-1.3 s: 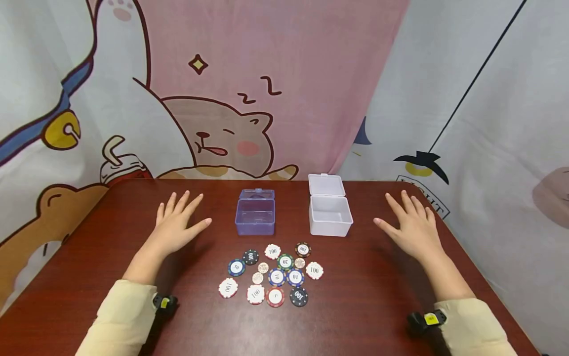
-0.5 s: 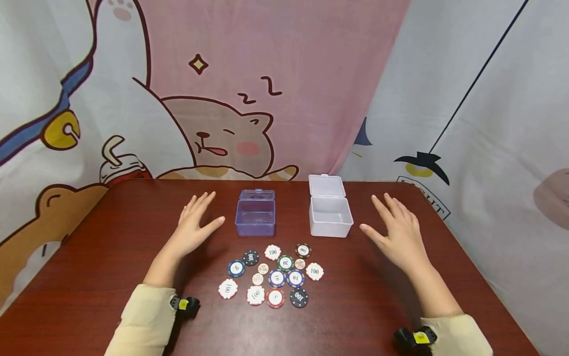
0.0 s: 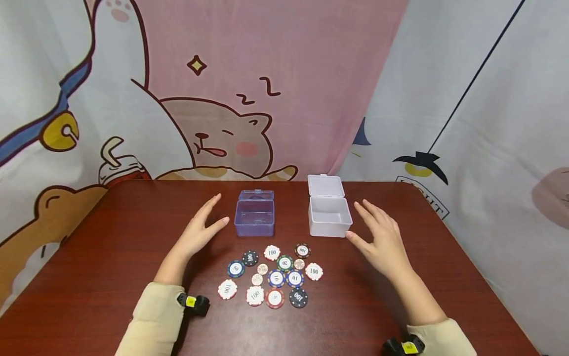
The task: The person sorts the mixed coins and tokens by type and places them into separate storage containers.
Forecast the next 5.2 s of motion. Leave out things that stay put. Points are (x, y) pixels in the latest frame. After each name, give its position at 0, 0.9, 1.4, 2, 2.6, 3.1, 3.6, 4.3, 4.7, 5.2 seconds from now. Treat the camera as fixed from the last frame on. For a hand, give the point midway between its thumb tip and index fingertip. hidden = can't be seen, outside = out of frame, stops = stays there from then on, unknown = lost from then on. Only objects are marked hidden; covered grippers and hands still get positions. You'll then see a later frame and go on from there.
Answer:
left hand: (229, 207) (237, 210) (240, 212) stops
right hand: (358, 219) (324, 245) (312, 258) (306, 263) (305, 266) (302, 265) (304, 265) (307, 264) (307, 263) (304, 257)

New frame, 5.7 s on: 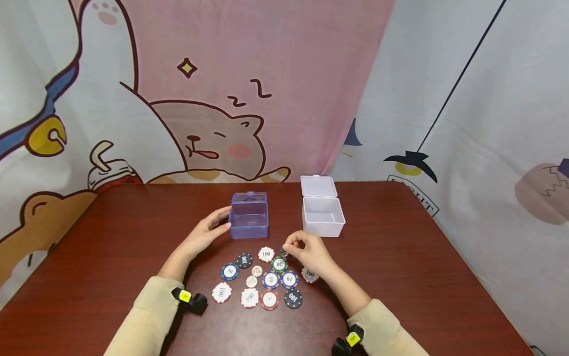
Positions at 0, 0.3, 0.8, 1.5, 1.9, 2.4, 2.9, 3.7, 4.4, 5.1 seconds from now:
silver coin: (284, 252) (278, 243) (269, 230) (262, 211) (261, 208) (259, 210) (261, 228) stops
right hand: (292, 249) (287, 240) (278, 227) (272, 207) (270, 204) (269, 207) (269, 207) (269, 214) (265, 244) (261, 267)

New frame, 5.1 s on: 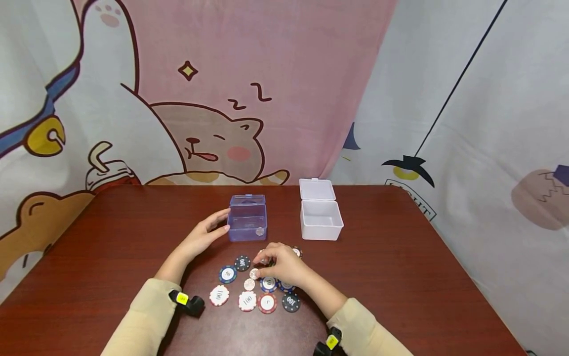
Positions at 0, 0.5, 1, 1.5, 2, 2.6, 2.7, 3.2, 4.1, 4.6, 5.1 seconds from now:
silver coin: (254, 274) (255, 274) (255, 274) (256, 275) (256, 270) (260, 252) (260, 247) (258, 236) (260, 212) stops
right hand: (259, 270) (259, 274) (260, 276) (262, 273) (263, 266) (268, 250) (268, 246) (268, 233) (269, 212) stops

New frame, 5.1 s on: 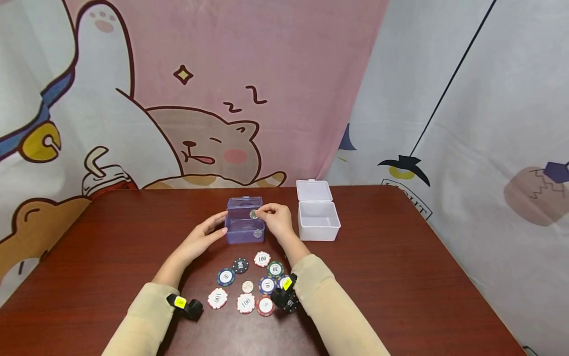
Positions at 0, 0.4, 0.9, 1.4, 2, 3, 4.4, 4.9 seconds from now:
silver coin: (253, 214) (247, 231) stops
right hand: (263, 212) (263, 213) (264, 213) (260, 227) (255, 248) (252, 280) (251, 290) (253, 290)

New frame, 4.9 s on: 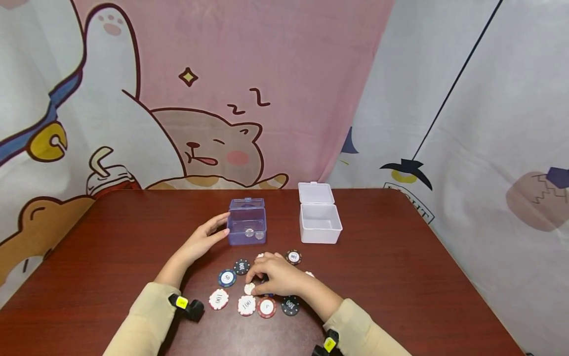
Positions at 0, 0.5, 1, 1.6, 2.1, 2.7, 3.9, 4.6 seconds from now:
silver coin: (249, 289) (251, 288) (250, 288) (251, 279) (254, 258) (259, 236) (257, 216) (256, 215)
right hand: (255, 291) (256, 289) (256, 287) (257, 276) (262, 256) (269, 235) (266, 215) (265, 214)

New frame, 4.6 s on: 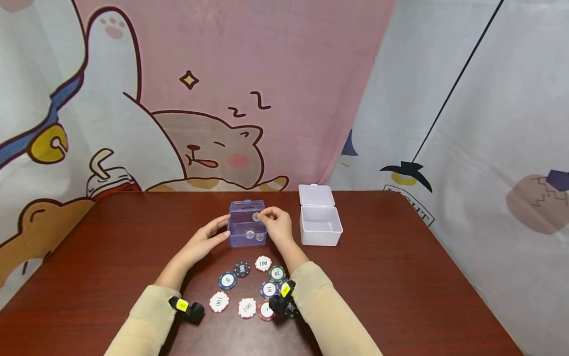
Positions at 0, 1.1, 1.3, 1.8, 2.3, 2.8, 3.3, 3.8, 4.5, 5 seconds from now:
silver coin: (256, 217) (260, 232) stops
right hand: (265, 216) (266, 215) (267, 215) (271, 214) (283, 213) (305, 207) (328, 208) (343, 208) (346, 216) (345, 218)

